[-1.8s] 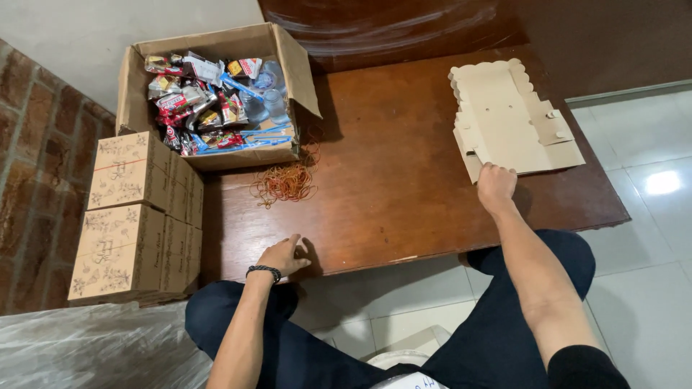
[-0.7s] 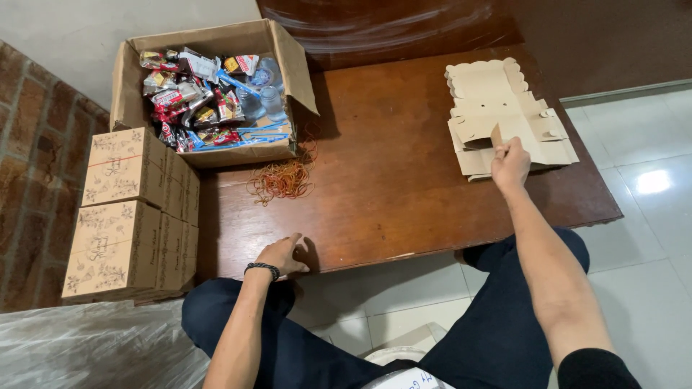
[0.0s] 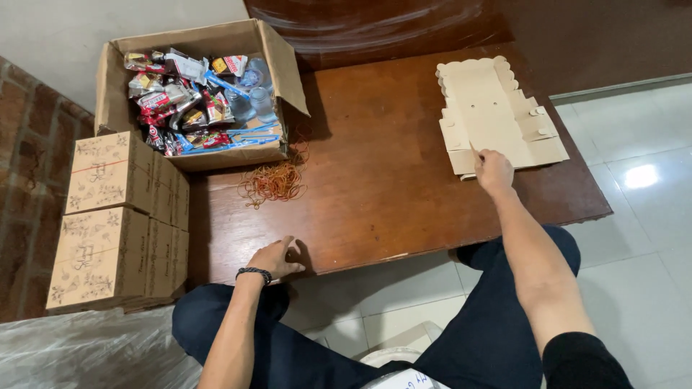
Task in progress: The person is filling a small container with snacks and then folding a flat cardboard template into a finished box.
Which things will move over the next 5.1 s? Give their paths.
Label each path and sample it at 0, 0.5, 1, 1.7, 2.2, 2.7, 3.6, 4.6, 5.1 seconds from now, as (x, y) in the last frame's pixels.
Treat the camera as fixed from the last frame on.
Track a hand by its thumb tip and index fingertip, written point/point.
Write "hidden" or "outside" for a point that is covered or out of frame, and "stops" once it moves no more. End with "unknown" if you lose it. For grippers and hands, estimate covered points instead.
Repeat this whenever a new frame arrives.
die-cut cardboard box template: (491, 115) (502, 100) (504, 104) (465, 115) (380, 183) (377, 185) (374, 184) stops
left hand: (302, 270)/(294, 240) (304, 269)/(294, 241) (304, 267)/(294, 240) (305, 264)/(294, 239) (302, 266)/(295, 242) (326, 266)/(313, 253) (335, 252)/(323, 247) (356, 254)/(337, 226) (366, 254)/(341, 223)
right hand: (479, 161)/(477, 159) (548, 123)/(552, 125) (498, 147)/(499, 156) (464, 147)/(464, 148) (347, 241)/(348, 240) (344, 253)/(345, 242) (420, 228)/(432, 222) (397, 238)/(403, 228) (393, 235)/(401, 224)

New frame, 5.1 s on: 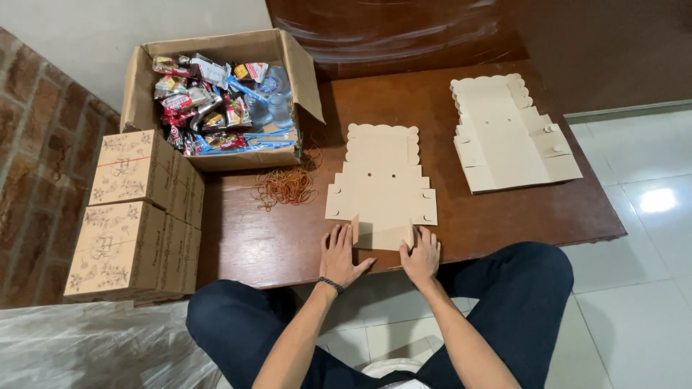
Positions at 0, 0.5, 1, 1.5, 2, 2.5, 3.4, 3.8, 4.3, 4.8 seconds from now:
left hand: (375, 259)/(351, 227) (376, 258)/(352, 227) (352, 237)/(353, 226) (355, 219)/(349, 222) (358, 223)/(352, 225) (358, 244)/(355, 226) (357, 245)/(354, 228) (359, 245)/(354, 229) (353, 242)/(354, 233) (352, 241)/(353, 237)
right hand: (402, 242)/(411, 231) (403, 242)/(408, 223) (408, 227)/(407, 227) (407, 219)/(409, 221) (404, 226)/(406, 225) (404, 240)/(407, 224) stops

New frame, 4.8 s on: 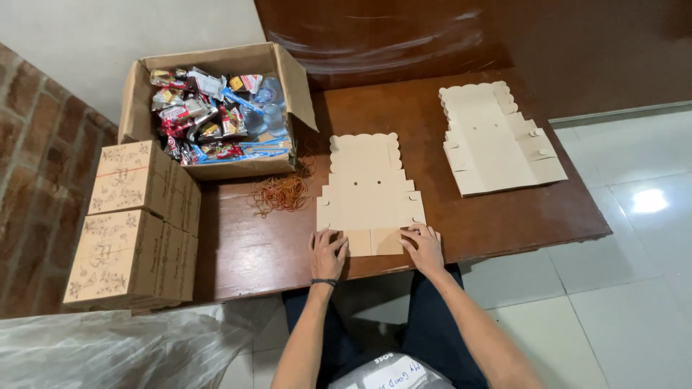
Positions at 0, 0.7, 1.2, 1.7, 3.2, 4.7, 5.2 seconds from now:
left hand: (347, 243)/(347, 239) (345, 241)/(331, 227) (347, 243)/(312, 222) (344, 247)/(307, 216) (344, 246)/(319, 224) (351, 255)/(340, 206) (348, 251)/(341, 203)
right hand: (399, 239)/(400, 234) (398, 240)/(399, 233) (396, 238)/(425, 213) (390, 241)/(427, 208) (391, 243)/(400, 215) (383, 251)/(387, 198) (382, 250)/(385, 196)

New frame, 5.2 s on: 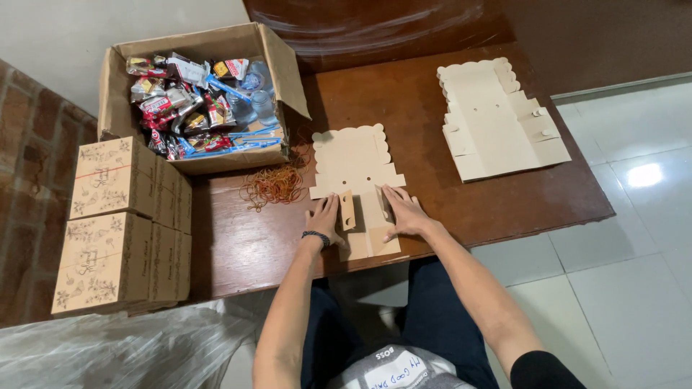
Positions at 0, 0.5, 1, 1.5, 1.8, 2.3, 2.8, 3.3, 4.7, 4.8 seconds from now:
die-cut cardboard box template: (358, 193) (359, 194) (359, 195) (357, 196) (355, 201) (356, 202) (353, 203) (355, 216) stops
left hand: (346, 245)/(337, 196) (347, 248)/(336, 200) (350, 245)/(335, 210) (351, 245)/(339, 220) (348, 253)/(338, 226) (356, 249)/(347, 233) (362, 263)/(347, 242) (349, 273)/(338, 246) (342, 240)/(319, 216) (348, 241)/(325, 212)
right hand: (381, 244)/(383, 187) (382, 244)/(383, 192) (382, 244)/(383, 203) (383, 244)/(385, 215) (382, 249)/(385, 222) (378, 248)/(384, 227) (384, 246)/(393, 222) (392, 262)/(396, 242) (380, 239)/(397, 197) (378, 240)/(397, 195)

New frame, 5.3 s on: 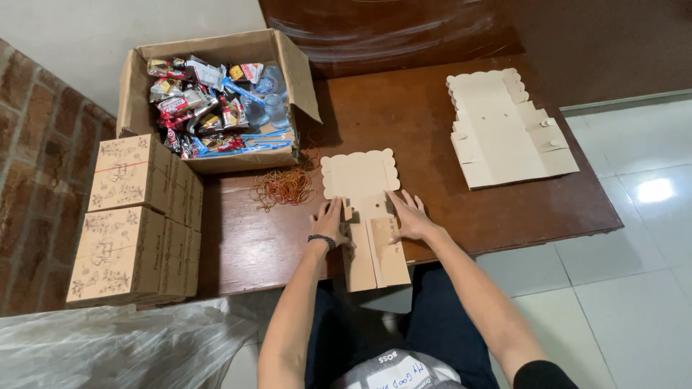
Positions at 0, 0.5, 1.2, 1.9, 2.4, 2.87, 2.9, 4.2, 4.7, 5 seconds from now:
die-cut cardboard box template: (367, 218) (367, 219) (367, 224) stops
left hand: (353, 243)/(340, 198) (349, 241)/(341, 199) (357, 250)/(343, 216) (337, 219)/(340, 223) (343, 227)/(314, 208) (342, 227)/(333, 206) (342, 227)/(333, 205) (328, 208)/(328, 178) (333, 219)/(329, 182) (337, 222)/(333, 191)
right hand: (388, 246)/(389, 193) (390, 245)/(388, 193) (389, 250)/(389, 213) (388, 220)/(388, 219) (384, 220)/(413, 194) (385, 221)/(390, 196) (385, 221)/(389, 196) (383, 221)/(381, 171) (384, 220)/(381, 177) (382, 220)/(382, 186)

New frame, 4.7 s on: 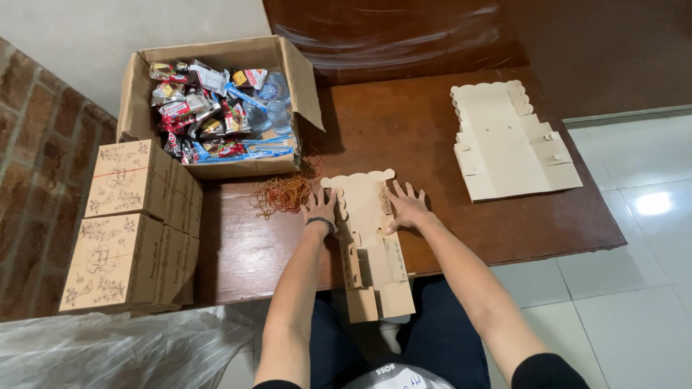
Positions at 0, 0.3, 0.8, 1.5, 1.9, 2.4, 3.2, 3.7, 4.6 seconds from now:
die-cut cardboard box template: (368, 242) (369, 242) (369, 242) (371, 239) (371, 239) (375, 228) (371, 220) stops
left hand: (335, 231)/(333, 193) (340, 235)/(336, 203) (344, 233)/(342, 219) (335, 240)/(322, 214) (366, 330)/(351, 267) (365, 300)/(361, 269) (354, 297)/(365, 272) (352, 297)/(353, 266) (349, 261)/(349, 261)
right hand: (388, 235)/(386, 190) (386, 235)/(387, 199) (390, 231)/(392, 215) (406, 213)/(409, 199) (414, 292)/(414, 251) (412, 291)/(401, 260) (403, 291)/(393, 267) (411, 285)/(405, 257) (400, 257)/(398, 254)

